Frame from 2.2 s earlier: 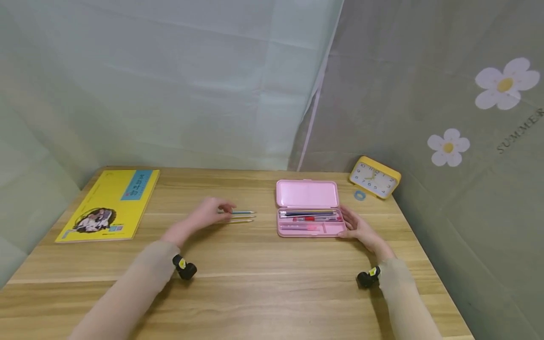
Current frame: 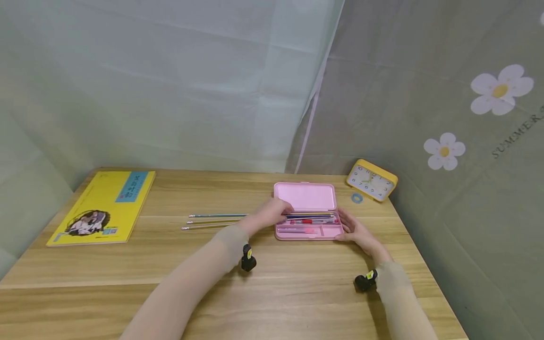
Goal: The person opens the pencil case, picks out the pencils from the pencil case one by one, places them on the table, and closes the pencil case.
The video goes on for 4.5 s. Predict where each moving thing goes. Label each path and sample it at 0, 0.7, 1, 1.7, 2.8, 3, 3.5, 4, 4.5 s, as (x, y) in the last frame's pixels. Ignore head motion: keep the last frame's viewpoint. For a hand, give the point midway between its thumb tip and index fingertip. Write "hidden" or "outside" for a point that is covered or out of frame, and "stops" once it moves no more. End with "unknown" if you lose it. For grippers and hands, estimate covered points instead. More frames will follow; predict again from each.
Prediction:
purple striped pencil: hidden hidden (308, 216) hidden (280, 194) (272, 195) (244, 201) (221, 212) (216, 223)
left hand: (281, 215) (282, 216) (282, 216) (282, 214) (249, 195) (239, 195) (210, 203) (191, 213) (185, 223)

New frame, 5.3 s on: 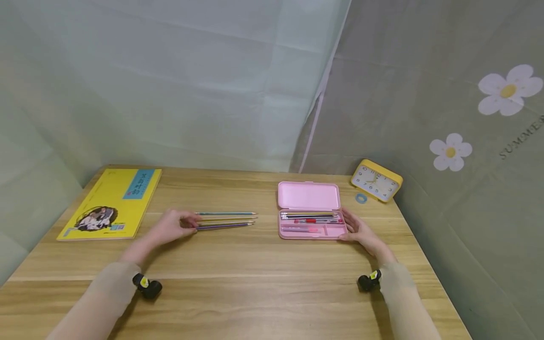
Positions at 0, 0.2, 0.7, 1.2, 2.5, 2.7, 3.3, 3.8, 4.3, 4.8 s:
left hand: (188, 226) (188, 227) (188, 227) (188, 227) (230, 205) (244, 201) (276, 204) (283, 211) (284, 216) (284, 216)

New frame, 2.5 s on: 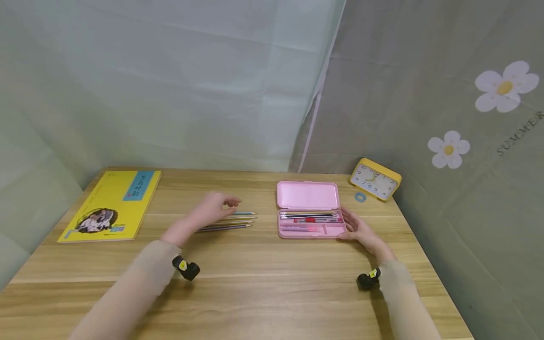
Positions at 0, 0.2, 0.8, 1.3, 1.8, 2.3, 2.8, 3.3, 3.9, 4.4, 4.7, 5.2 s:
left hand: (229, 206) (243, 201) (275, 204) (282, 211) (283, 216) (283, 215) (284, 217) (284, 217) (283, 216) (283, 211) stops

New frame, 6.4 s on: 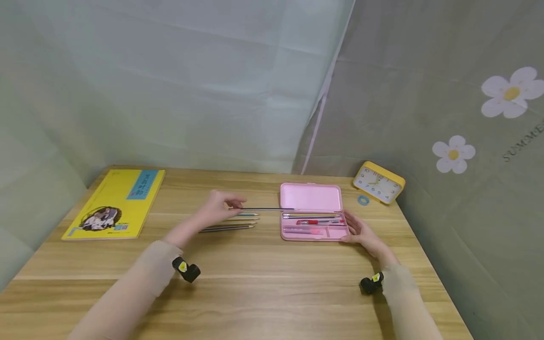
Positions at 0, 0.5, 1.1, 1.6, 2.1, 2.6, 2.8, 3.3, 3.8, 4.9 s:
dark blue pencil: (264, 209) (234, 217) (218, 231) (219, 235) stops
left hand: (234, 206) (203, 214) (190, 228) (191, 230) (189, 232) (189, 233) (189, 233) (197, 230) (227, 214) (279, 206)

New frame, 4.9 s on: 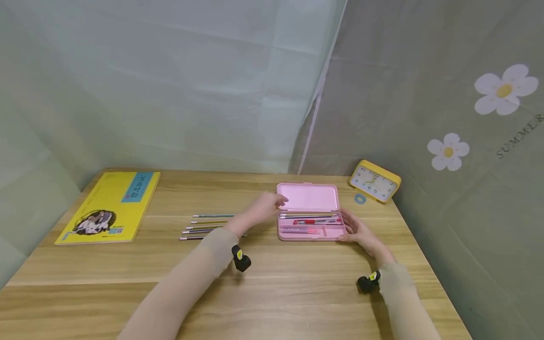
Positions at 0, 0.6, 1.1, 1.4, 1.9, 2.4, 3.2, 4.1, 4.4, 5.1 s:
black pencil: (308, 218) (308, 218) (308, 218) (308, 218) (309, 218) (309, 218) (307, 216) (289, 206) (274, 205) (229, 224)
left hand: (276, 206) (283, 212) (284, 217) (285, 217) (286, 218) (286, 218) (286, 214) (263, 208) (246, 206) (201, 225)

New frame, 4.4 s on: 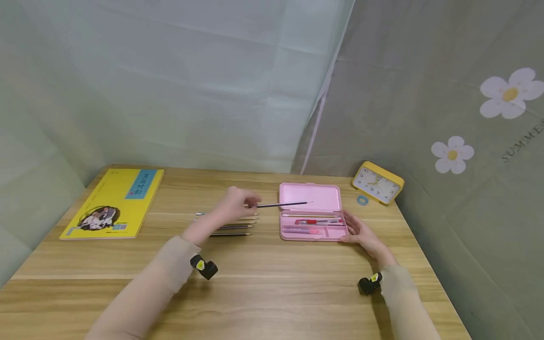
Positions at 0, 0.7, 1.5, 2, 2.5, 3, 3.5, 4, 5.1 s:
black pencil: (277, 205) (232, 222) (214, 237) (211, 241) stops
left hand: (249, 205) (204, 223) (184, 238) (183, 241) (184, 240) (184, 239) (206, 229) (248, 212) (288, 204)

